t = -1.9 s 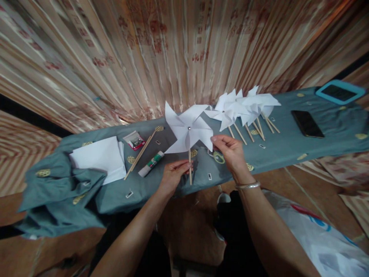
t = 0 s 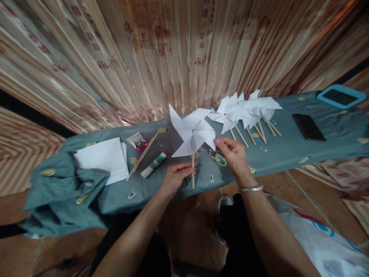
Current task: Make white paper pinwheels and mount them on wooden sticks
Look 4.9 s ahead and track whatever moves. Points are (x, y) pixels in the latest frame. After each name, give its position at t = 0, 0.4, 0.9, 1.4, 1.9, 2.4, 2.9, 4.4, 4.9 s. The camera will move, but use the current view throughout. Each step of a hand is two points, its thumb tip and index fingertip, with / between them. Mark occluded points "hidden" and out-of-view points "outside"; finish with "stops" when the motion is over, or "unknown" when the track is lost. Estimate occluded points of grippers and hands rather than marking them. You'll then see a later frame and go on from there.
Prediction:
right hand: (214, 141)/(213, 143) (207, 146)/(207, 153) (197, 152)/(198, 160) (222, 137)/(220, 138) (218, 139)/(217, 137) (209, 145)/(209, 149) (202, 151)/(202, 155) (216, 142)/(217, 140) (212, 145)/(212, 148)

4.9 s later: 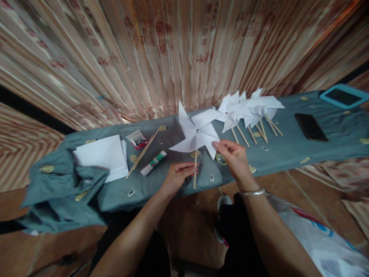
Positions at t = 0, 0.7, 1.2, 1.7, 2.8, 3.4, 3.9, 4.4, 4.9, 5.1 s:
white paper pinwheel on a wooden stick: (198, 136) (197, 136) (199, 136) (198, 135) (178, 125) (179, 127) (210, 108) (240, 104) (229, 109) (224, 113)
left hand: (201, 168)/(198, 165) (202, 168)/(199, 165) (201, 169)/(201, 166) (201, 168)/(199, 164) (191, 156)/(190, 153) (191, 159)/(190, 155) (193, 180)/(198, 174) (192, 183)/(198, 175) (193, 185)/(196, 174) (193, 186)/(197, 175)
right hand: (213, 144)/(213, 147) (202, 151)/(205, 160) (194, 157)/(198, 162) (209, 147)/(209, 156) (190, 170)/(192, 176) (191, 173)/(195, 180) (211, 154)/(214, 161) (235, 147)/(235, 150) (234, 145)/(237, 147) (231, 144)/(235, 146)

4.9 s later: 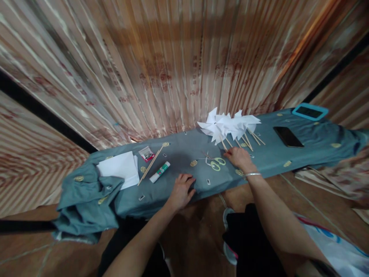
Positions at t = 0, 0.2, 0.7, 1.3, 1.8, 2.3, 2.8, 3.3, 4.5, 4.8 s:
white paper pinwheel on a wooden stick: (217, 127) (214, 130) (213, 131) (212, 132) (210, 134) stops
wooden stick: (150, 165) (150, 165) (150, 165) (150, 165) (150, 165) (153, 163) (155, 162) (156, 163) (184, 168) (186, 171)
left hand: (194, 190)/(196, 180) (194, 190)/(196, 180) (196, 191)/(199, 183) (196, 189)/(199, 182) (192, 188)/(195, 180) (156, 171)/(160, 167) (151, 170)/(154, 166) (151, 170)/(153, 170) (181, 177)/(182, 176) (184, 178)/(185, 177)
right hand: (225, 154)/(229, 156) (224, 154)/(228, 156) (223, 154)/(227, 155) (224, 154)/(229, 155) (224, 153)/(230, 154) (212, 150)/(216, 153) (205, 154)/(209, 156) (203, 154)/(207, 157) (184, 157)/(184, 163) (183, 160)/(186, 165)

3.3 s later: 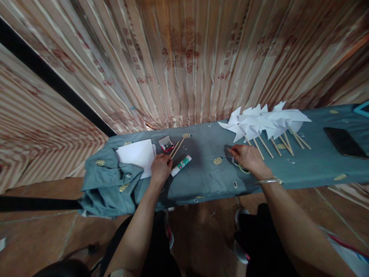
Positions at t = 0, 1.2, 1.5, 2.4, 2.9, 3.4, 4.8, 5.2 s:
wooden stick: (174, 154) (211, 164) (214, 168) (200, 169) (187, 166) (179, 163) (176, 164) (184, 161)
square white paper sheet: (137, 157) (137, 157) (137, 157) (137, 155) (137, 155) (136, 155) (133, 148) (180, 139)
left hand: (170, 161)/(171, 161) (206, 175)/(206, 173) (209, 176)/(210, 175) (152, 167)/(153, 162) (152, 165)/(154, 165) (149, 163)/(152, 164) (143, 157)/(143, 158) (184, 161)/(186, 161)
right hand: (230, 150)/(233, 154) (213, 154)/(210, 159) (211, 156)/(211, 162) (198, 158)/(201, 160) (191, 159)/(194, 150) (185, 160)/(187, 153) (185, 160)/(187, 153) (203, 162)/(200, 155)

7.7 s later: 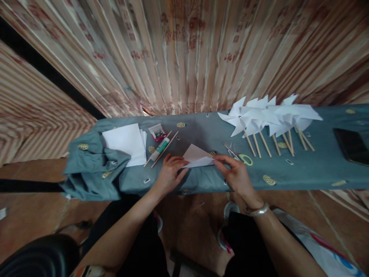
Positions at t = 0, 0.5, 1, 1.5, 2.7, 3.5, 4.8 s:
square white paper sheet: (197, 157) (193, 156) (190, 159) (189, 160) (192, 159) (194, 159) (193, 162)
left hand: (187, 168)/(190, 162) (200, 188)/(202, 169) (200, 193)/(201, 172) (200, 195)/(200, 173) (198, 194)/(201, 174) (196, 192)/(200, 172) (176, 189)/(179, 172)
right hand: (214, 161)/(211, 159) (206, 152)/(203, 150) (202, 155)/(199, 150) (201, 156)/(198, 150) (203, 163)/(207, 148) (217, 165)/(211, 151) (204, 172)/(197, 164)

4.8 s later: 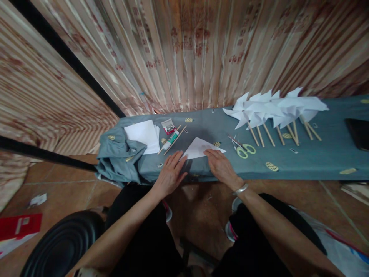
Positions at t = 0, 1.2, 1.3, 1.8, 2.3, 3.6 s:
square white paper sheet: (199, 149) (203, 144) (204, 143) (207, 147) (206, 148) (202, 153)
left hand: (185, 171)/(188, 157) (195, 148)/(199, 140) (195, 149)/(200, 146) (189, 152)/(197, 153) (195, 161)/(201, 157) (194, 160)/(195, 162)
right hand: (210, 158)/(203, 152) (213, 153)/(212, 151) (211, 154)/(211, 152) (223, 147)/(219, 151) (219, 154)/(215, 155) (215, 159)/(214, 164)

